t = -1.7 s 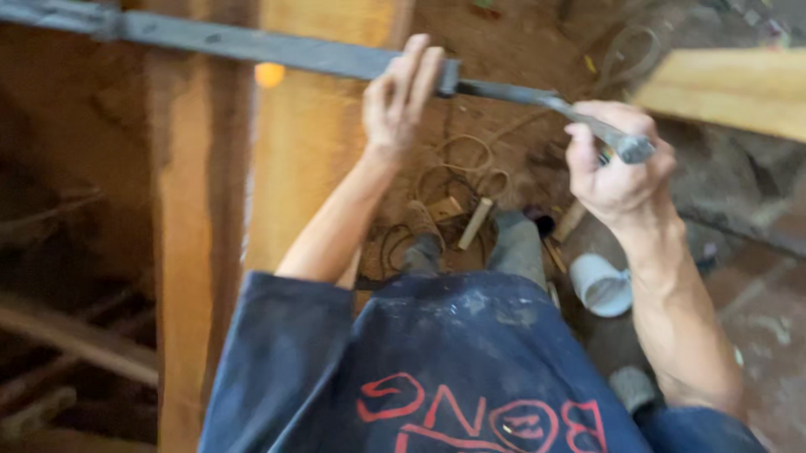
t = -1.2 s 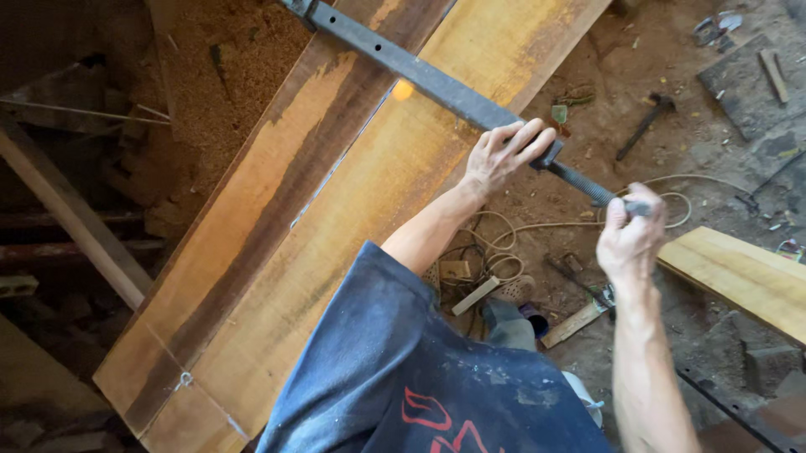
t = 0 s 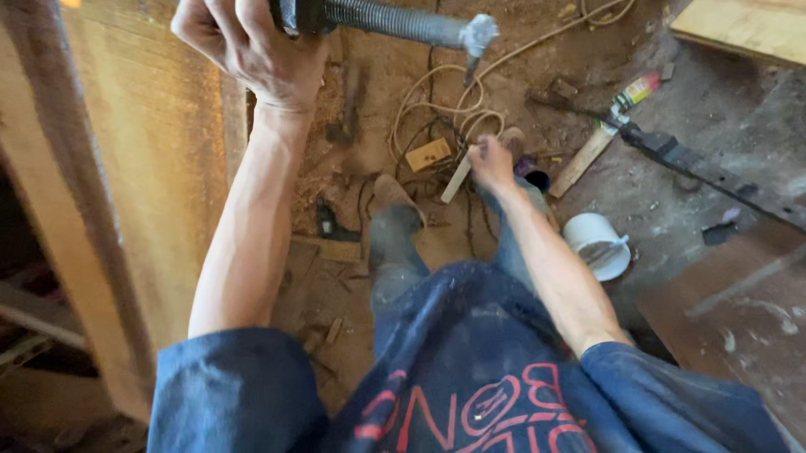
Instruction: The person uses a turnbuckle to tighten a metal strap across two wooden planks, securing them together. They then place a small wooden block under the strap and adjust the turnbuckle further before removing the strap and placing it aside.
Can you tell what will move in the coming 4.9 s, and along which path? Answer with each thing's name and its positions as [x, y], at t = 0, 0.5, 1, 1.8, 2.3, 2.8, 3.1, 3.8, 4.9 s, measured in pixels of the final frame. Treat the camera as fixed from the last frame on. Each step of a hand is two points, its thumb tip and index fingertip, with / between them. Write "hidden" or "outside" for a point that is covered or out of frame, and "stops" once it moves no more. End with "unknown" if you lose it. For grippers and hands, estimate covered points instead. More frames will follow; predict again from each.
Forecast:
long metal bar clamp with screw handle: [287, 13] [229, 16] [169, 20] hidden hidden outside outside outside outside
small wooden block: [428, 155] [422, 153] [422, 141] [422, 113] [430, 108] [419, 92] [427, 168] outside outside
right hand: [470, 151]/[478, 139] [435, 157]/[432, 137] [400, 97]/[400, 78] [454, 131]/[462, 129] [428, 119]/[442, 99] [405, 101]/[424, 76] [408, 170]/[396, 112] outside [502, 127]/[494, 104]

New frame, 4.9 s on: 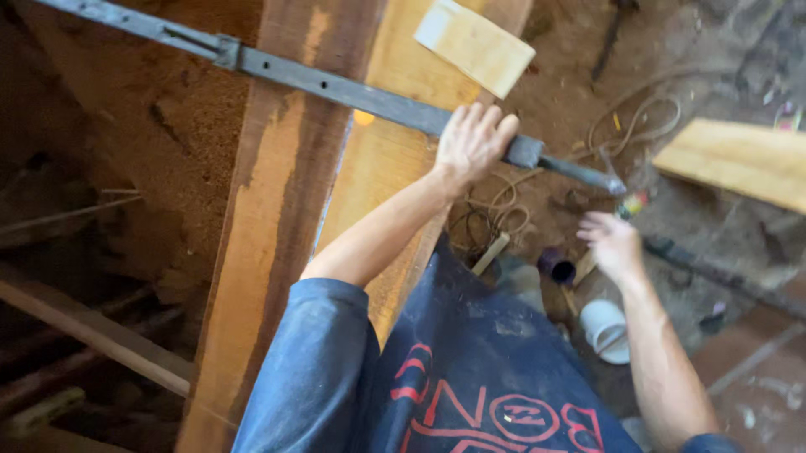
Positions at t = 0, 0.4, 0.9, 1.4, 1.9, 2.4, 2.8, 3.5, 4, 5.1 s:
long metal bar clamp with screw handle: [378, 102] [375, 100] [378, 104] [404, 108] [405, 107] [385, 104] [375, 98] [377, 107] [398, 105] [392, 105]
small wooden block: [475, 47] [475, 47] [556, 83] [509, 222] [464, 180] [481, 200] [703, 177] [458, 47] [458, 47] [573, 186]
left hand: [497, 137]/[503, 128] [499, 136]/[504, 127] [484, 153]/[493, 127] [479, 161]/[503, 118] [466, 165]/[504, 122] [487, 159]/[506, 126] [504, 135]/[509, 129] [490, 144]/[504, 130] [480, 145]/[499, 127] [492, 179]/[504, 128]
right hand: [601, 228]/[593, 212] [493, 96]/[514, 25] [615, 100]/[549, 109] [531, 237]/[529, 226] [481, 141]/[467, 142] [496, 155]/[478, 147] [640, 85]/[620, 78] [618, 174]/[572, 191] [566, 246]/[566, 257] [568, 239]/[557, 175]

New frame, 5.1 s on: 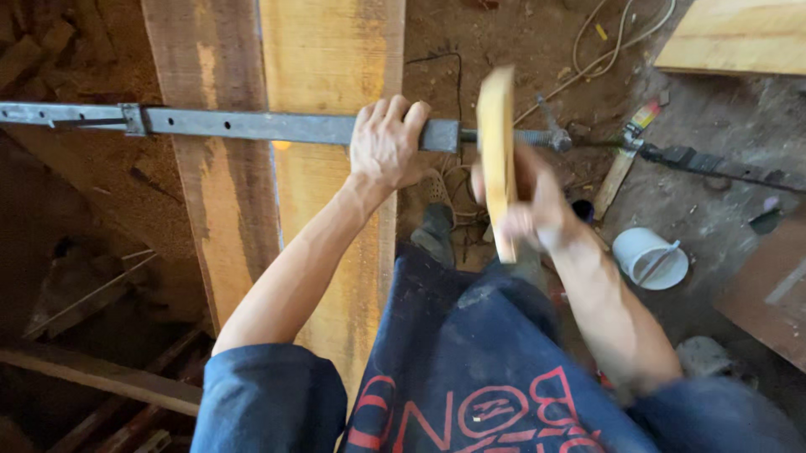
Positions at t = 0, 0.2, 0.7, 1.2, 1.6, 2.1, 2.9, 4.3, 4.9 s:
long metal bar clamp with screw handle: [296, 127] [301, 124] [307, 124] [301, 126] [296, 125] [301, 123] [297, 127] [313, 123] [311, 124]
small wooden block: [499, 164] [476, 226] [417, 116] [445, 113] [587, 46] [383, 16] [383, 16] [419, 117] [420, 112]
left hand: [432, 168]/[423, 113] [434, 161]/[428, 104] [412, 166]/[424, 107] [422, 148]/[429, 111] [425, 125]/[428, 115] [428, 123]/[432, 112] [431, 153]/[429, 118] [432, 160]/[439, 95] [431, 164]/[438, 102]
right hand: [505, 226]/[486, 152] [477, 226]/[468, 208] [420, 154]/[408, 149] [451, 131]/[440, 128] [565, 67]/[576, 38] [623, 75]/[600, 115] [517, 116]/[515, 120] [425, 155]/[420, 148] [419, 163]/[407, 154]

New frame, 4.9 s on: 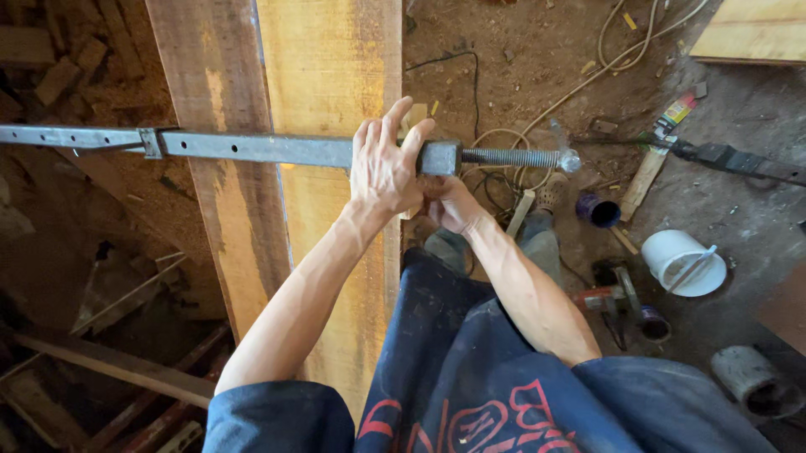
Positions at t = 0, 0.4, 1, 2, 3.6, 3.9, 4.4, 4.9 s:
long metal bar clamp with screw handle: [302, 151] [297, 146] [284, 156] [301, 149] [305, 178] [305, 153] stops
small wooden block: [414, 132] [404, 143] [408, 139] [415, 135] [417, 174] [419, 173] [413, 172] [417, 192]
left hand: [426, 185]/[429, 124] [422, 181]/[430, 122] [427, 158]/[437, 119] [414, 169]/[431, 121] [407, 180]/[430, 129] [406, 176]/[429, 125] [423, 176]/[434, 122] [425, 180]/[439, 126]
right hand: [418, 180]/[407, 170] [529, 151]/[566, 123] [598, 262]/[578, 230] [464, 157]/[450, 163] [674, 179]/[590, 195] [467, 264]/[467, 242] [420, 161]/[409, 146] [428, 173]/[420, 167]

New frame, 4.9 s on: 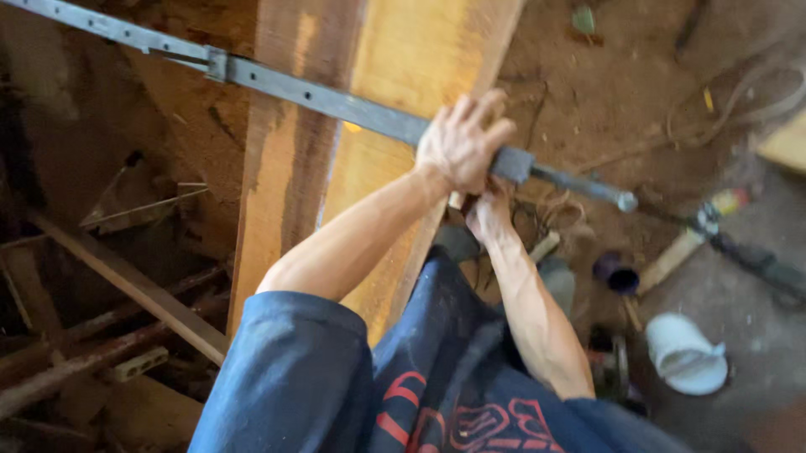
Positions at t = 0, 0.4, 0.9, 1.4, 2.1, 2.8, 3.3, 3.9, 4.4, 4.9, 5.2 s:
long metal bar clamp with screw handle: [368, 115] [367, 108] [367, 107] [372, 109] [373, 109] [369, 104] [384, 107] [368, 110] [362, 108] [388, 96] [414, 94]
small wooden block: [463, 186] [476, 155] [479, 148] [475, 157] [480, 152] [480, 141] [487, 132] [494, 114] [486, 127] [485, 122] [472, 122]
left hand: [477, 177]/[511, 128] [472, 173]/[514, 123] [474, 164]/[509, 123] [471, 167]/[500, 129] [477, 178]/[498, 132] [468, 175]/[496, 133] [468, 173]/[494, 136] [469, 175]/[493, 136] [469, 176]/[510, 128] [476, 180]/[514, 121] [459, 194]/[526, 125]
right hand: [476, 173]/[471, 165] [476, 173]/[473, 171] [481, 168]/[469, 168] [583, 181]/[588, 193] [628, 333]/[614, 291] [724, 93]/[692, 95] [593, 270]/[602, 270] [500, 200]/[502, 184] [494, 154]/[475, 142] [476, 163]/[462, 145] [481, 154]/[468, 131]

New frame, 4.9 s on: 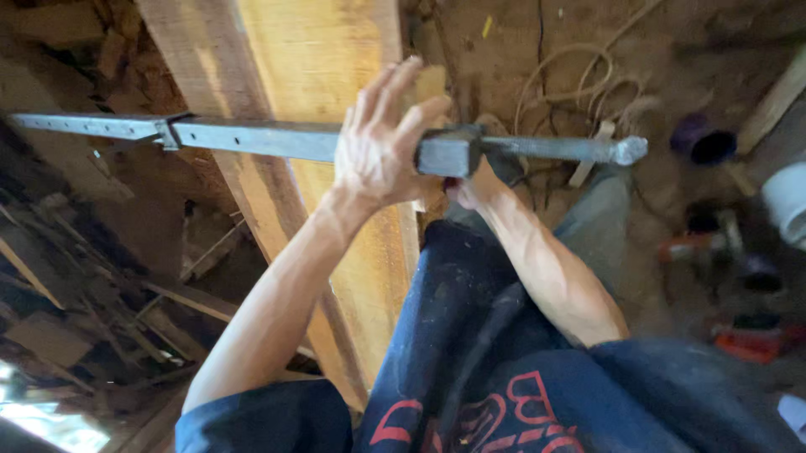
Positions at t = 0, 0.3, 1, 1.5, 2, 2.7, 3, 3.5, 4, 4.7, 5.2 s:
long metal bar clamp with screw handle: [296, 141] [310, 137] [305, 99] [308, 92] [297, 127] [291, 157] [301, 158] [305, 144] [289, 156] [284, 163] [281, 158]
small wooden block: [428, 98] [416, 102] [424, 109] [426, 120] [439, 119] [428, 177] [426, 181] [423, 180] [418, 146] stops
left hand: [437, 174]/[444, 103] [422, 200]/[452, 110] [434, 193]/[456, 117] [427, 153]/[464, 138] [422, 193]/[466, 153] [432, 184]/[448, 100] [423, 173]/[449, 102] [436, 182]/[453, 102] [436, 187]/[453, 107] stops
right hand: [443, 141]/[426, 121] [437, 138]/[420, 109] [437, 132]/[403, 130] [440, 152]/[420, 146] [465, 142]/[459, 107] [443, 137]/[429, 121] [443, 135]/[424, 129] [582, 154]/[593, 144] [586, 352]/[620, 277] [721, 138]/[692, 141] [626, 178]/[622, 178]

